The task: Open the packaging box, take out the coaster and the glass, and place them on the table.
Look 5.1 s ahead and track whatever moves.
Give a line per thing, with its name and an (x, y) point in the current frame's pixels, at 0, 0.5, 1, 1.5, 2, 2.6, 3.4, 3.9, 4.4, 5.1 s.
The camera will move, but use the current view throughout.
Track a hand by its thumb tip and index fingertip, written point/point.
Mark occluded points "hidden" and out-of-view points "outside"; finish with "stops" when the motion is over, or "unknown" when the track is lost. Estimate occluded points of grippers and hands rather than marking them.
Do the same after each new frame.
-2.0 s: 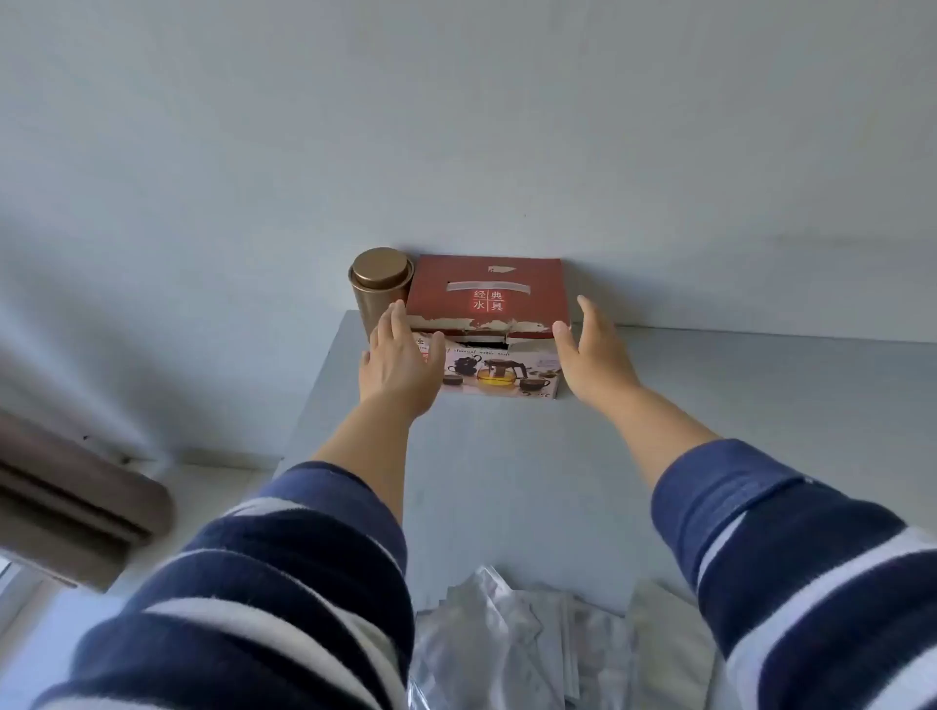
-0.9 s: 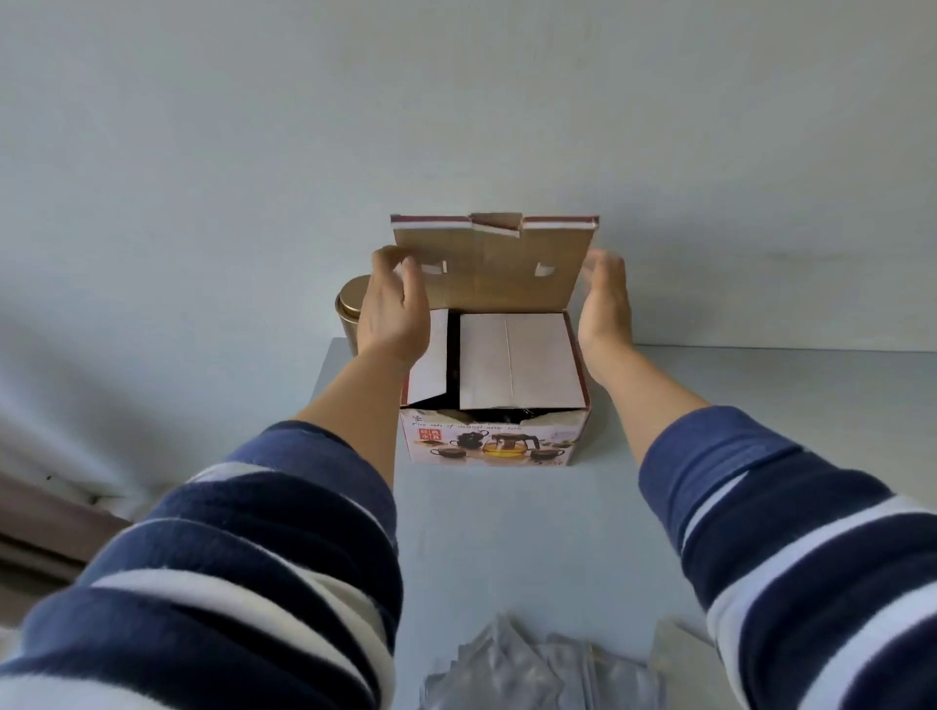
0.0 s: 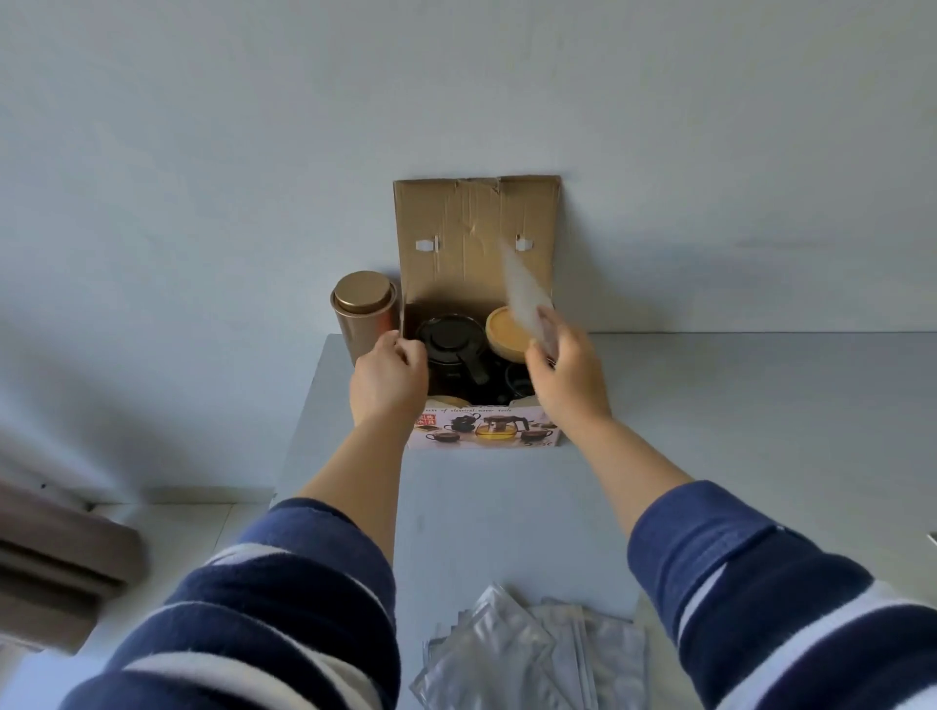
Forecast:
round wooden coaster: (508, 332) (508, 332) (515, 330) (511, 330) (512, 327) (516, 325) (781, 334) (771, 340) (773, 339) (825, 408)
round wooden coaster: (447, 401) (447, 401) (447, 401) (453, 405) (451, 399) (452, 391) (704, 344) (687, 343) (692, 344) (718, 414)
left hand: (400, 343)/(405, 354) (393, 373)/(361, 343) (436, 386)/(438, 382) (442, 391)/(461, 390) (440, 387)/(463, 373) (438, 381)/(455, 370) (671, 369)/(682, 354) (663, 385)/(678, 369) (717, 354)/(660, 327) (743, 432)/(676, 387)
right hand: (533, 336)/(540, 312) (579, 402)/(574, 409) (495, 346)/(519, 310) (499, 361)/(518, 315) (498, 360)/(519, 323) (497, 355)/(514, 320) (750, 357)/(762, 328) (736, 366)/(749, 338) (736, 359)/(746, 335) (779, 430)/(789, 401)

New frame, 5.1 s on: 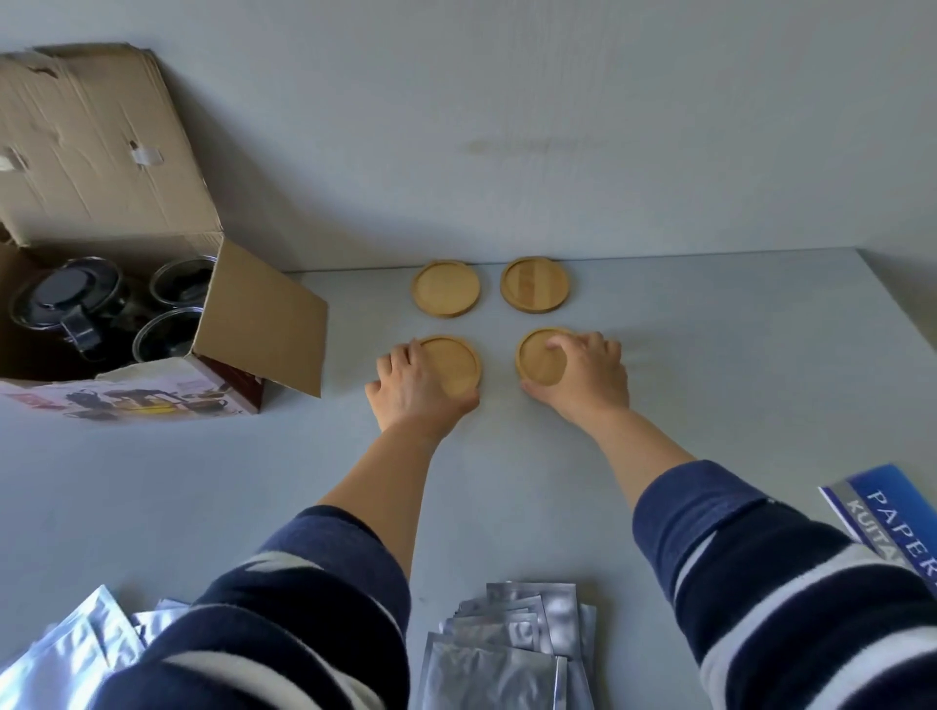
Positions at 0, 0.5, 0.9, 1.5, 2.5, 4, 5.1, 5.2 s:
glass cup with black handle: (184, 281) (184, 281) (184, 281) (192, 281) (281, 231) (533, 266) (540, 271) (540, 271)
glass cup with black handle: (168, 335) (168, 335) (168, 335) (178, 338) (155, 296) (442, 274) stops
left hand: (475, 387)/(412, 336) (364, 300)/(329, 270) (149, 315)/(121, 271) (176, 364)/(148, 319) (162, 325)/(151, 265) (412, 260)/(398, 208) (149, 375)/(151, 360) (151, 376)/(153, 365)
right hand: (519, 382)/(547, 345) (468, 336)/(489, 302) (238, 282)/(238, 255) (149, 301)/(212, 252) (229, 237)/(303, 192) (502, 245)/(553, 207) (210, 307)/(181, 270) (207, 311)/(190, 277)

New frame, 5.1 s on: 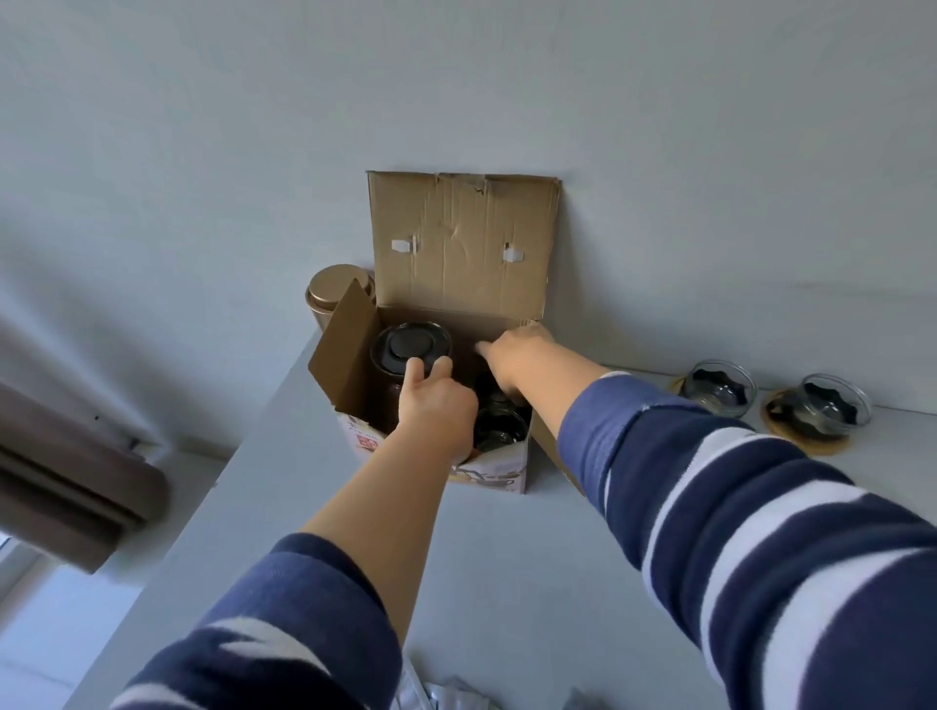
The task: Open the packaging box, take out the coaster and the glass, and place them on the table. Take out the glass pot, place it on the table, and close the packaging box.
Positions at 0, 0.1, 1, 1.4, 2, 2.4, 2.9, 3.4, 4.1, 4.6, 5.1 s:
glass teapot with black lid: (411, 354) (411, 354) (411, 354) (411, 354) (411, 354) (411, 354) (411, 354) (411, 354) (411, 354) (427, 368) (556, 285)
glass cup with black handle: (498, 385) (496, 387) (511, 331) (586, 306) (779, 371) (870, 490) (850, 505) (870, 516) stops
glass cup with black handle: (496, 430) (498, 429) (501, 426) (497, 386) (656, 349) (753, 482) (742, 495) stops
left hand: (457, 437)/(456, 422) (458, 438)/(456, 427) (484, 428)/(481, 405) (513, 409)/(488, 377) (682, 382)/(643, 310) (777, 519)/(750, 453) (765, 533)/(741, 450) (738, 482)/(705, 407) (356, 388)/(279, 334) (333, 394)/(353, 402) (328, 407)/(343, 396)
right hand: (512, 384)/(482, 344) (503, 386)/(482, 350) (506, 372)/(518, 292) (564, 336)/(596, 274) (769, 405)/(799, 338) (872, 533)/(889, 460) (870, 550)/(883, 468) (885, 500)/(857, 430) (438, 410)/(455, 412) (449, 407)/(469, 389) (591, 283)/(612, 291)

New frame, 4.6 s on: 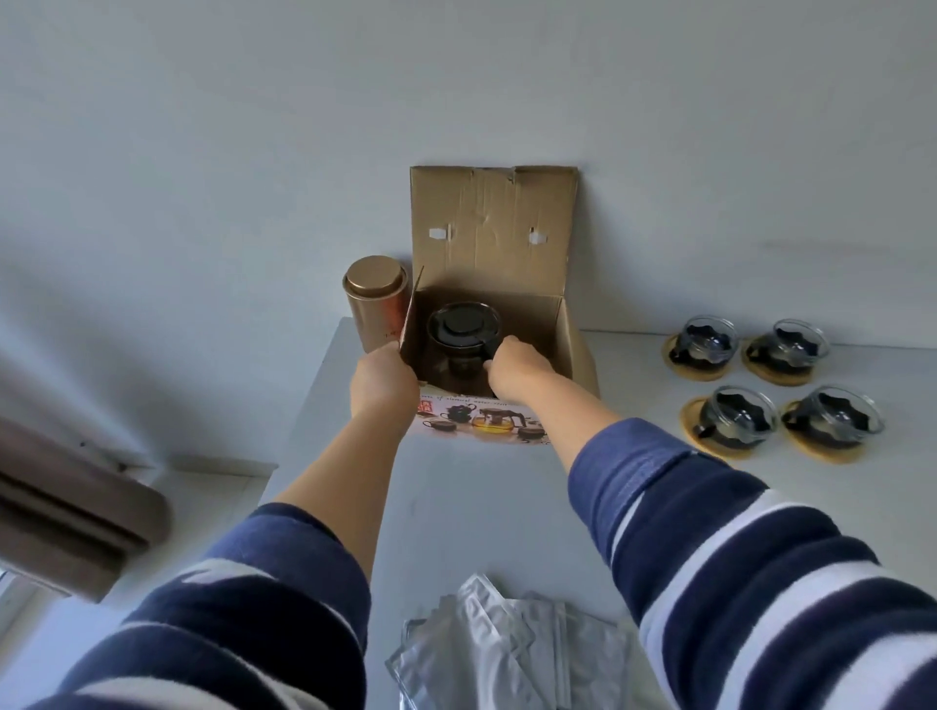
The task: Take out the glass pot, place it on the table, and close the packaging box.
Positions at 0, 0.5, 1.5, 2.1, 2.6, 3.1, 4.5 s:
red cardboard tea set box: (488, 325) (489, 332) (483, 333) (464, 360) (464, 371) (469, 365) (490, 337)
glass teapot with black lid: (464, 337) (583, 249) (643, 320) (640, 334) stops
left hand: (389, 364)/(405, 371) (391, 372)/(397, 365) (383, 377)/(395, 358) (352, 405)/(374, 342) (391, 394)/(386, 348) (432, 409)/(395, 344) (416, 330)/(424, 304)
right hand: (491, 367)/(502, 352) (619, 241)/(631, 249) (641, 349)/(675, 351) unknown

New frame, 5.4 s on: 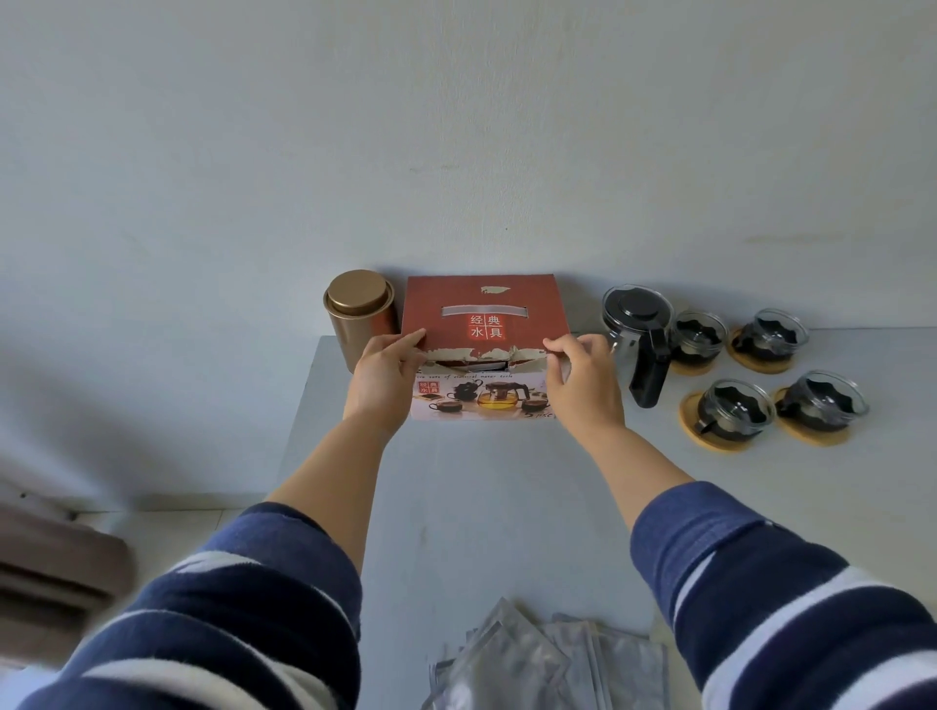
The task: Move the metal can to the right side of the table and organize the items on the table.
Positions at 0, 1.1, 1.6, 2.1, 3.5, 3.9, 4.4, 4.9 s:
red cardboard tea set box: (485, 344) (504, 362) (504, 362) (504, 362) (504, 362) (504, 362) (514, 349) (505, 340)
gold metal can: (362, 310) (354, 313) (458, 269) (817, 294) (882, 324) stops
left hand: (414, 348)/(416, 325) (386, 448)/(344, 390) (440, 467)/(427, 442) (564, 461)/(528, 466) (849, 516)/(806, 446) (647, 412)/(649, 381) (456, 384)/(471, 331) (439, 371)/(456, 309)
right hand: (552, 357)/(547, 342) (319, 312)/(365, 263) (453, 233)/(527, 213) (887, 253)/(910, 244) (888, 334)/outside (726, 352)/(707, 323) (591, 361)/(578, 328) (573, 363)/(562, 323)

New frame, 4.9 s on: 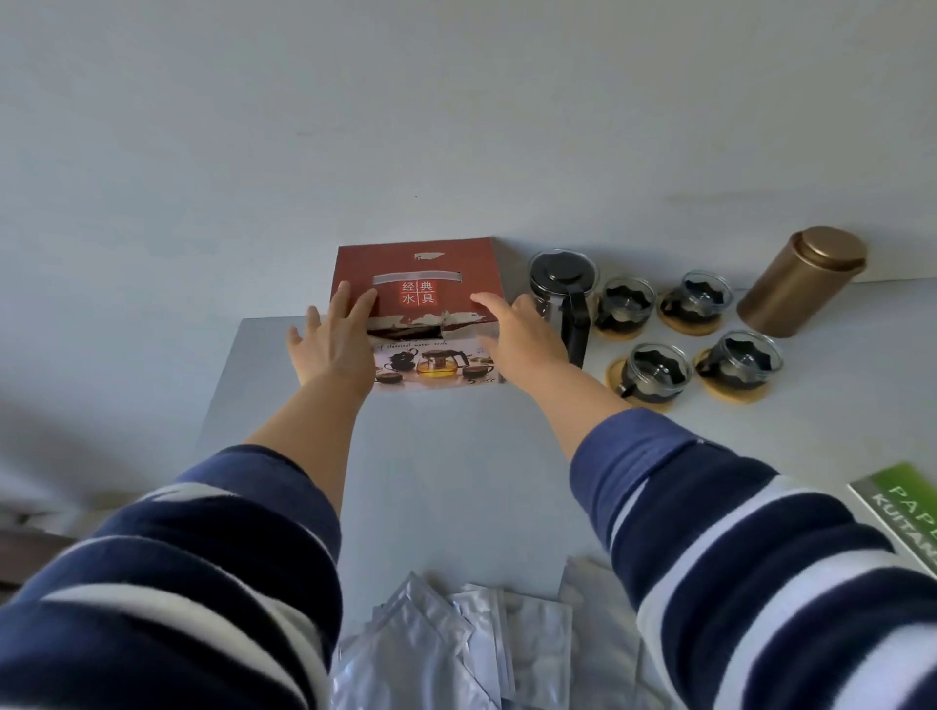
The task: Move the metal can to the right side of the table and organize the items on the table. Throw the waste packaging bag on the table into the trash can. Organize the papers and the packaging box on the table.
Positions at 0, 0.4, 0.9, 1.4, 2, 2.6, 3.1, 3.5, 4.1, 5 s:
loose pile of silver foil bags: (476, 647) (476, 647) (476, 647) (504, 642) (515, 645) (630, 650) outside outside outside hidden
small stack of silver foil bags: (821, 633) (821, 633) (821, 633) (787, 666) (616, 664) (718, 689) outside outside outside hidden
left hand: (349, 347)/(363, 282) (387, 476)/(355, 421) (461, 685)/(404, 616) (490, 708)/(397, 612) outside/(461, 602) outside/(605, 636) outside outside outside outside
right hand: (488, 331)/(475, 291) (564, 472)/(560, 415) (771, 644)/(761, 569) (763, 673)/(837, 636) (582, 637)/(632, 583) outside/(706, 667) outside outside outside outside

